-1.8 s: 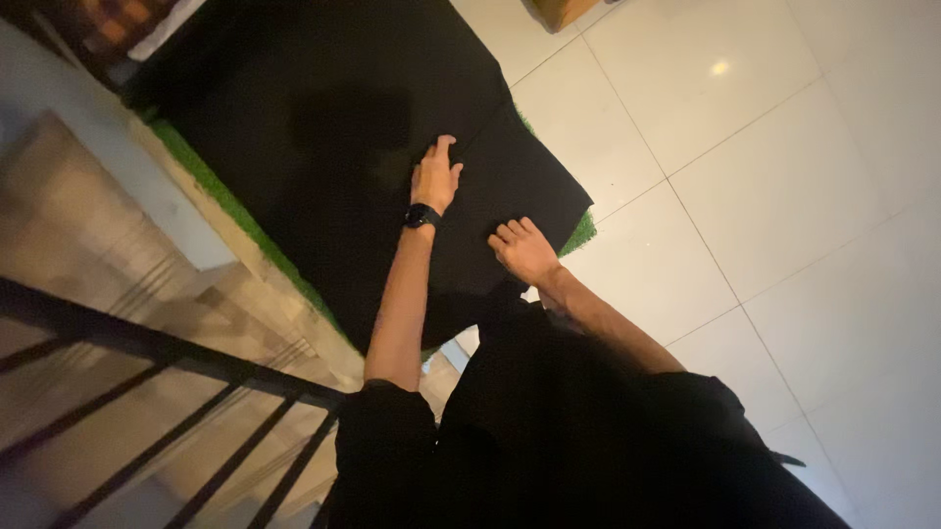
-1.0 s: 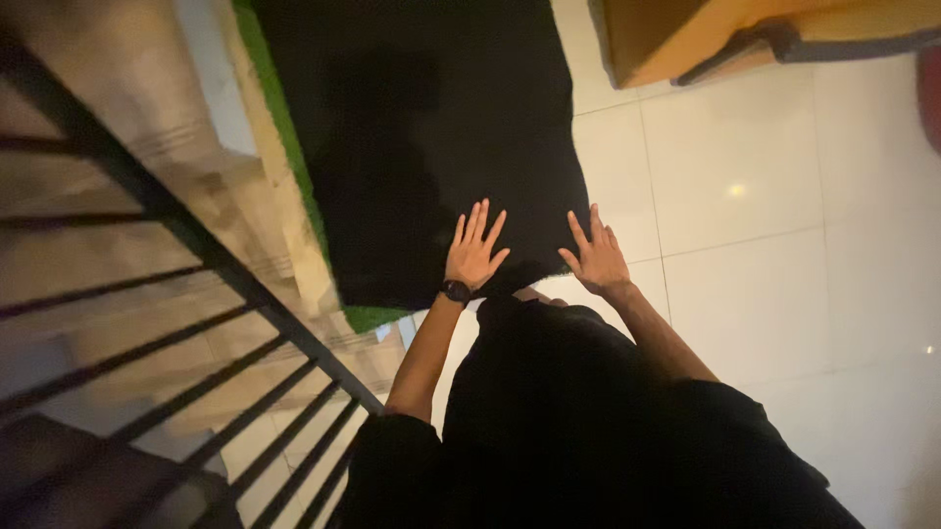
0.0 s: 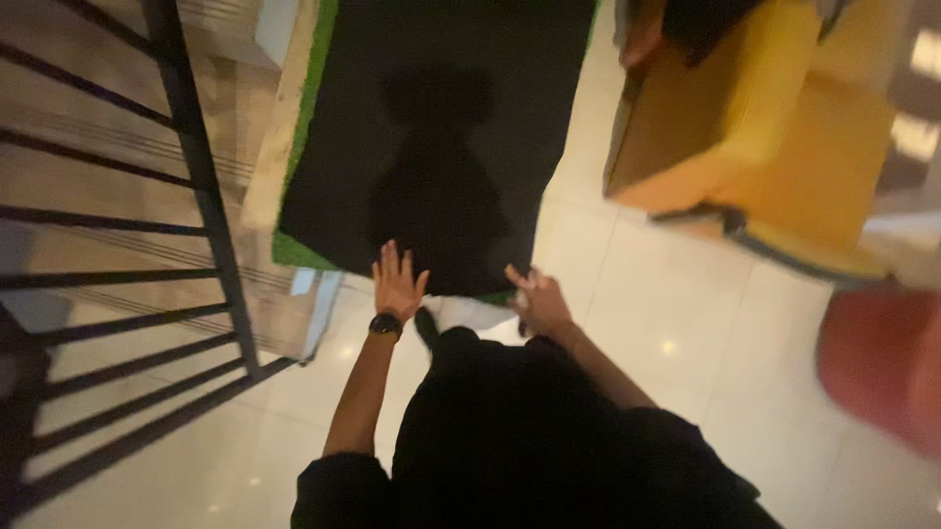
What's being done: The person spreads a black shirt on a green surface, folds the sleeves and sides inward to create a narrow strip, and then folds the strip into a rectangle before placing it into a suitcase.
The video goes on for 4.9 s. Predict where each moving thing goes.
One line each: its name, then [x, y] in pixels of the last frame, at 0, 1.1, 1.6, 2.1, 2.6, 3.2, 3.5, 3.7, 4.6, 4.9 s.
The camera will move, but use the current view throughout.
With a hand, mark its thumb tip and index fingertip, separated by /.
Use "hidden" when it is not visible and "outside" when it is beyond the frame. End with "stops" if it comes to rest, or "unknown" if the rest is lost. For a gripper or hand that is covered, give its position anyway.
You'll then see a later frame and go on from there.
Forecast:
black T-shirt with white text: [438, 125] [438, 125] [438, 125] [443, 130] [458, 143] [464, 130] [440, 122] [437, 125] [431, 137] [429, 134]
left hand: [426, 273]/[405, 251] [490, 266]/[450, 273] [507, 276]/[511, 315] [505, 266]/[502, 281] [519, 302]/[513, 316] [528, 300]/[519, 321] [470, 295]/[467, 291] [430, 292]/[433, 282] [453, 297]/[445, 321] [458, 295]/[462, 312]
right hand: [511, 302]/[514, 267] [584, 111]/[576, 113] [576, 18]/[598, 20] outside/[587, 7] [598, 28]/[595, 38] [618, 8]/outside outside outside [499, 77]/[475, 47] [504, 38]/outside

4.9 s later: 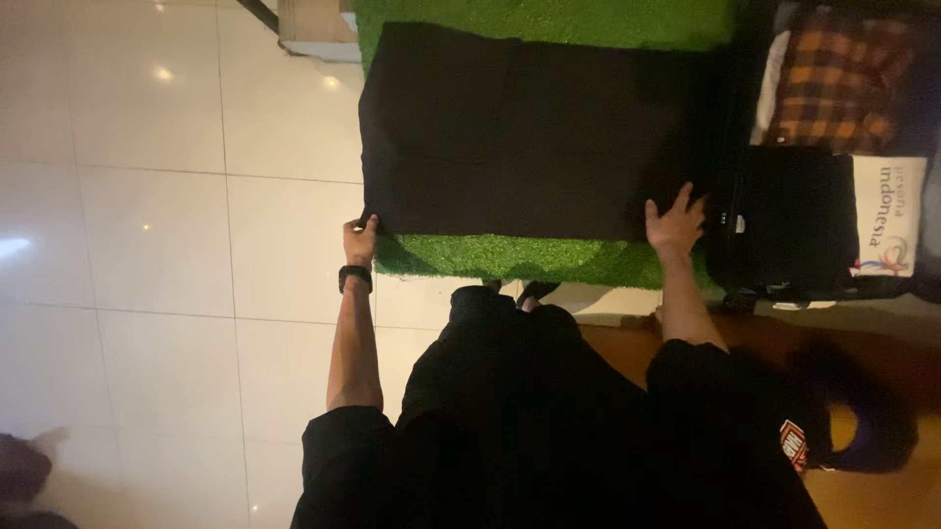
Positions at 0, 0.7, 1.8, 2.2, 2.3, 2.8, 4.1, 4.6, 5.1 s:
black T-shirt with white text: [537, 144] [527, 146] [531, 155] [525, 161] [524, 161] [526, 159] [526, 188] [532, 183] [532, 183]
left hand: [376, 212]/[361, 219] [350, 219]/[324, 220] [410, 114]/[404, 86] [386, 75]/[390, 41] [378, 70]/[381, 42] [355, 73]/[364, 55] [406, 172]/[396, 155] [524, 191]/[529, 155] [489, 197]/[485, 158]
right hand: [648, 203]/[689, 183] [600, 241]/[598, 213] [635, 171]/[640, 144] [672, 102]/[672, 63] [673, 104]/[673, 72] [691, 120]/[691, 107] [640, 201]/[650, 167] [570, 172]/[586, 139] [655, 155]/[675, 128]

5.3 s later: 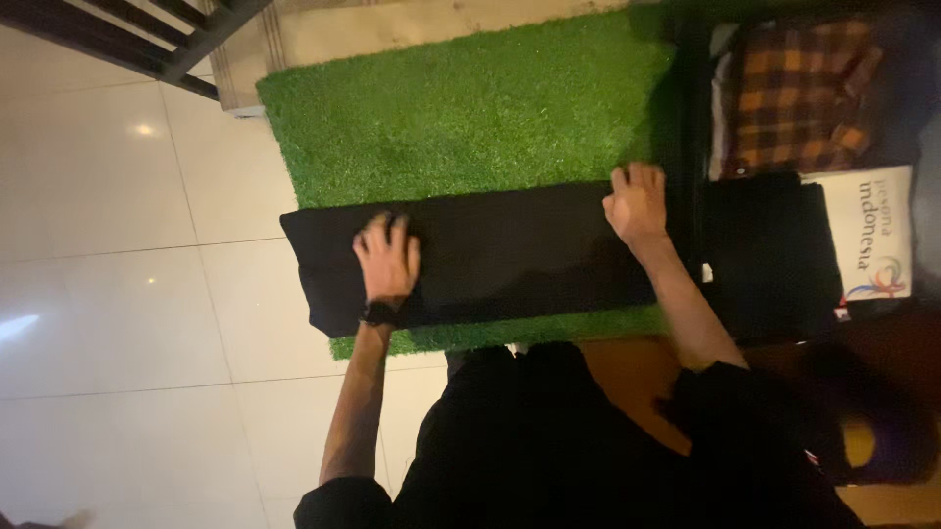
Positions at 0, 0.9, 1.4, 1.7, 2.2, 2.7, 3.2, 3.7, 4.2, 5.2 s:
black T-shirt with white text: [478, 256] [488, 186] [492, 190] [480, 201] [477, 205] [467, 209] [437, 229] [432, 233] [420, 240] [445, 227]
left hand: [413, 242]/[398, 213] [361, 198]/[356, 191] [369, 215]/[359, 192] [352, 218]/[349, 202] [344, 239]/[342, 208] [335, 232]/[335, 217] [278, 257]/[293, 234] [302, 256]/[304, 238] [267, 257]/[299, 259] [405, 181]/[407, 180]
right hand: [613, 194]/[620, 171] [531, 117]/[548, 73] [420, 236]/[422, 203] [343, 285]/[348, 252] [333, 336]/[349, 313] [406, 308]/[413, 315] [361, 345]/[367, 351] [361, 338]/[364, 343] [350, 363]/[352, 344] [459, 303]/[468, 291]

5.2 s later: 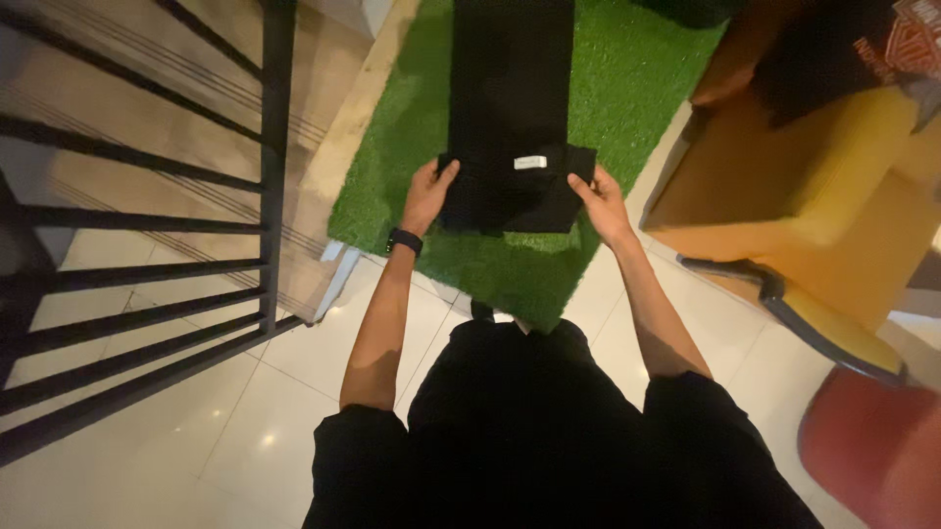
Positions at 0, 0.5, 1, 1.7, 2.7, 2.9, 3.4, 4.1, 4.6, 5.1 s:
black T-shirt with white text: [510, 140] [511, 124] [511, 100] [512, 80] [510, 81] [510, 83] [502, 178] stops
left hand: [457, 165]/[457, 169] [455, 117]/[446, 131] [452, 66]/[445, 89] outside/[449, 1] [461, 121]/[441, 117] [469, 149]/[439, 145] [458, 243]/[454, 239] [463, 90]/[456, 77] [467, 89]/[464, 91] [484, 87]/[478, 86]
right hand: [571, 180]/[566, 171] [570, 137]/[565, 136] [573, 81]/[568, 83] [569, 13]/[567, 11] [566, 115]/[578, 125] [555, 144]/[569, 151] [545, 244]/[561, 246] [481, 109]/[497, 105] [485, 96]/[494, 96] [486, 95]/[497, 92]

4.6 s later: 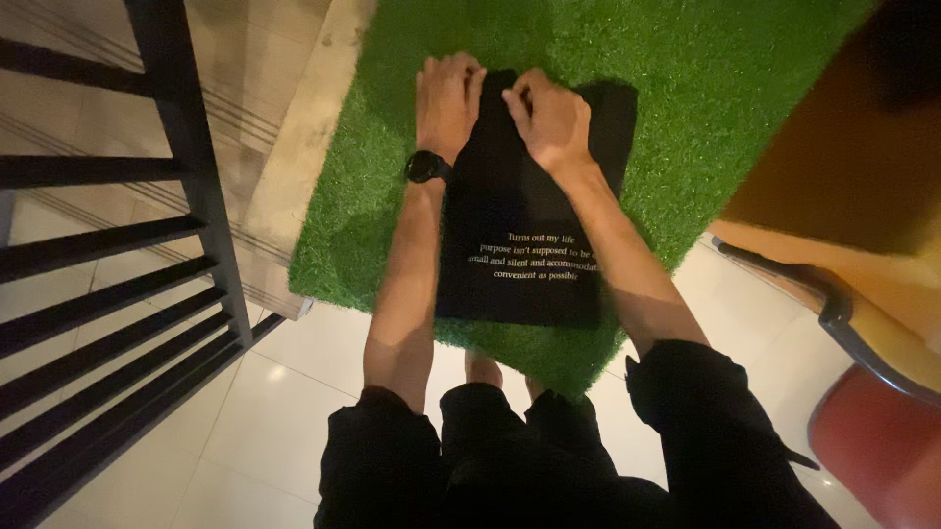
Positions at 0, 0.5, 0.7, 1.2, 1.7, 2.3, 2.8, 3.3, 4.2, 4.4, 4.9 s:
left hand: [478, 73]/[473, 74] [504, 70]/[495, 67] [502, 66]/[488, 60] [493, 46]/[482, 48] [520, 116]/[519, 82] [523, 106]/[512, 71] [509, 126]/[509, 80] [513, 123]/[507, 77] [512, 128]/[506, 64] [510, 140]/[494, 91] [452, 267]/[433, 231]
right hand: [507, 93]/[519, 93] [508, 93]/[525, 88] [512, 118]/[532, 110] [521, 107]/[535, 110] [580, 105]/[580, 87] [617, 77]/[633, 79] [573, 148]/[590, 101] [557, 152]/[607, 65] [552, 176]/[605, 83] [558, 197]/[605, 121] [593, 281]/[612, 240]

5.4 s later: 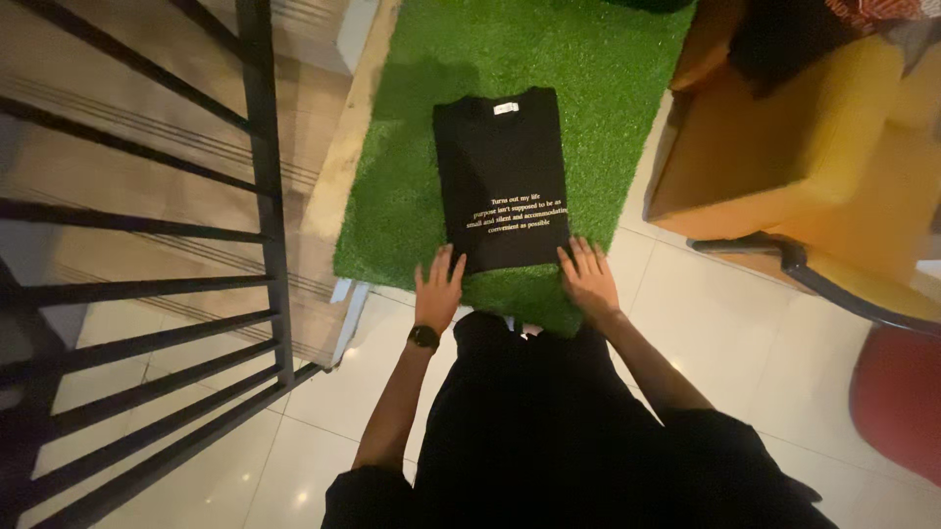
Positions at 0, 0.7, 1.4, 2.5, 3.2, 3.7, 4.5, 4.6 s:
black T-shirt with white text: [504, 182] [505, 170] [518, 166] [510, 156] [511, 153] [515, 134] stops
left hand: [457, 286]/[460, 253] [447, 241]/[450, 229] [443, 70]/[436, 73] [469, 108]/[441, 89] [463, 167]/[444, 140] [497, 103]/[496, 69] [463, 90]/[467, 65] [463, 85]/[466, 64]
right hand: [562, 276]/[562, 246] [584, 234]/[580, 222] [624, 81]/[627, 66] [569, 90]/[582, 87] [549, 144]/[570, 124] [515, 116]/[521, 68] [561, 79]/[559, 58] [565, 82]/[562, 63]

